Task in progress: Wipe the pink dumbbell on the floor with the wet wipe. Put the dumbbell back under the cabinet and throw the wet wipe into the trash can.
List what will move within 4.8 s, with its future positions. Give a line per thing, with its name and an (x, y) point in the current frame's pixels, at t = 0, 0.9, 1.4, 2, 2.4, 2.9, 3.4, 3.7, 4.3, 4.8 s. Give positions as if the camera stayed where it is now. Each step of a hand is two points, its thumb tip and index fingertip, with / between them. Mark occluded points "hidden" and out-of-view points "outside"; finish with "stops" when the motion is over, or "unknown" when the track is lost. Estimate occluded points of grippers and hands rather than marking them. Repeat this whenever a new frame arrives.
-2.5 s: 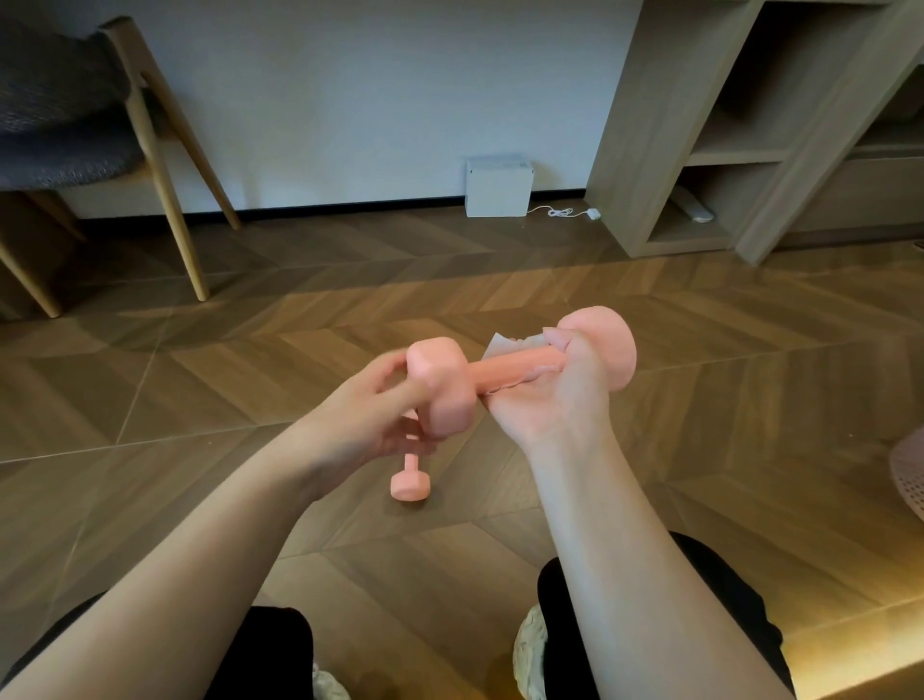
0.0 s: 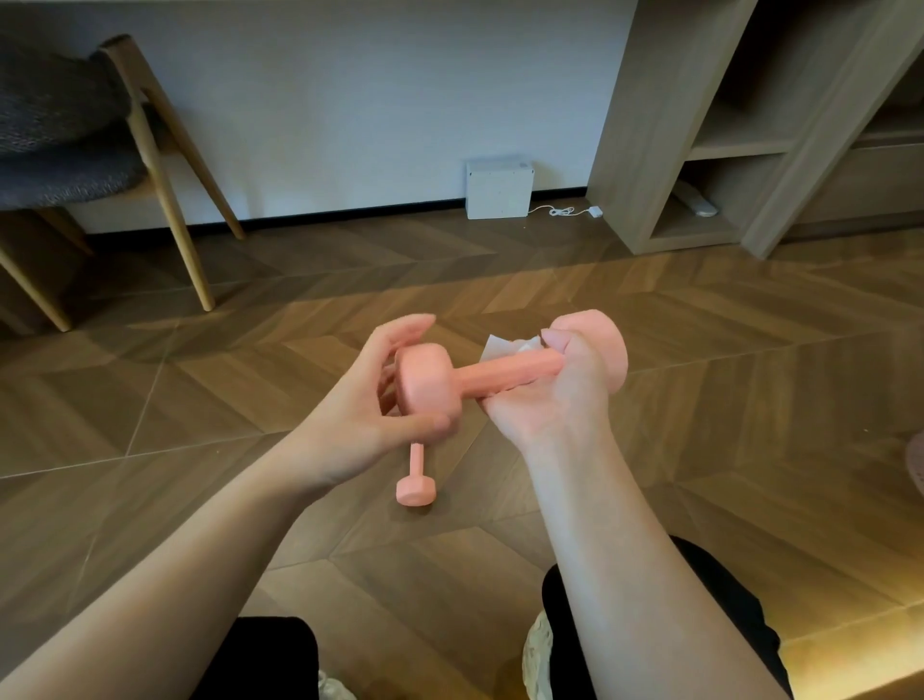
pink dumbbell: (511, 371) (513, 389) (509, 387) (507, 386) (501, 382) (470, 368) (475, 354) (438, 337) (472, 433) (466, 450)
pink dumbbell: (417, 462) (417, 462) (417, 462) (417, 462) (417, 462) (417, 462) (417, 462) (417, 462) (409, 431) (415, 455)
white wet wipe: (507, 349) (503, 371) (493, 370) (495, 371) (482, 366) (465, 343) (454, 338) (417, 340) (477, 438) (470, 456)
left hand: (452, 422)/(439, 326) (453, 376)/(446, 370) (463, 428)/(442, 341) (465, 432)/(459, 346) (453, 440)/(432, 351) (390, 375)/(445, 428) (446, 436)/(402, 352) (420, 419)/(376, 357) (412, 437)/(407, 446) (417, 452)/(413, 458)
right hand: (552, 337)/(539, 333) (520, 361)/(523, 367) (517, 368)/(515, 372) (508, 358)/(490, 356) (518, 350)/(513, 351) (467, 331)/(481, 324) (449, 364)/(448, 342) (424, 351)/(419, 337) (466, 442)/(469, 441) (459, 453)/(471, 451)

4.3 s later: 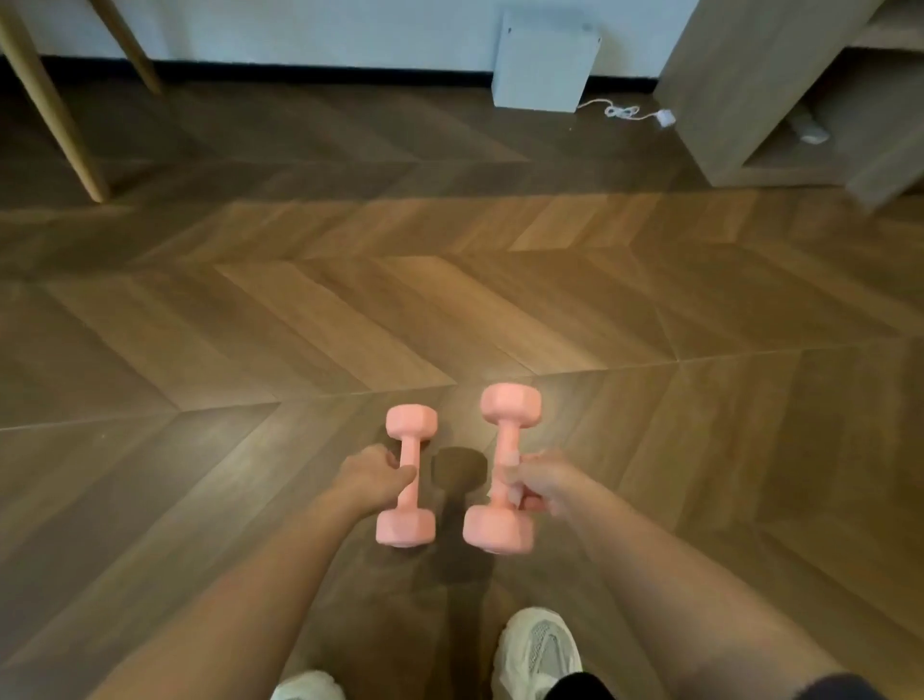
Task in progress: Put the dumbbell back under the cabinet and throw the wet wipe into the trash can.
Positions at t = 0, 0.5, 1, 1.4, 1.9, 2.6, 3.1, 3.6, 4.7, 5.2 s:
pink dumbbell: (505, 466) (480, 463) (478, 464) (467, 474) (582, 370) (802, 125) (734, 148) (687, 156) (688, 159) (695, 150)
pink dumbbell: (409, 473) (409, 474) (409, 472) (412, 463) (518, 343) (762, 97) (706, 148) (666, 152) (663, 159) (668, 152)
white wet wipe: (511, 473) (486, 471) (518, 478) (494, 476) (617, 363) (829, 121) (746, 145) (693, 150) (690, 150) (711, 148)
left hand: (409, 466)/(400, 480) (410, 461)/(404, 465) (411, 468)/(405, 468) (417, 459)/(416, 461) (520, 346)/(518, 349) (757, 108)/(745, 123) (699, 153)/(697, 160) (661, 155)/(660, 155) (668, 154)/(656, 165) (674, 153)/(660, 161)
right hand: (493, 477)/(498, 476) (471, 469)/(486, 461) (498, 463)/(505, 460) (467, 475)/(472, 473) (585, 357)/(577, 370) (808, 114)/(803, 128) (735, 142)/(733, 148) (686, 152)/(689, 157) (696, 152)/(693, 157) (702, 143)/(698, 152)

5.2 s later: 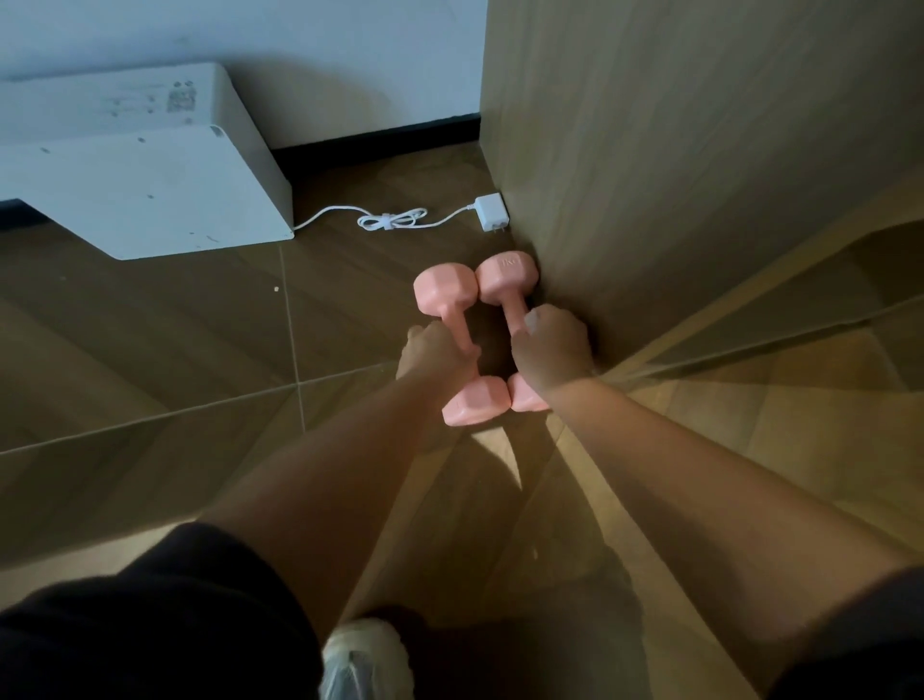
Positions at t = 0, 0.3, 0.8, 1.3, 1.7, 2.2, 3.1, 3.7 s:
white wet wipe: (533, 361) (545, 395) hidden hidden hidden hidden hidden hidden
left hand: (472, 346)/(451, 353) (502, 391)/(481, 410) unknown
right hand: (529, 323)/(523, 341) (582, 362)/(565, 335) unknown

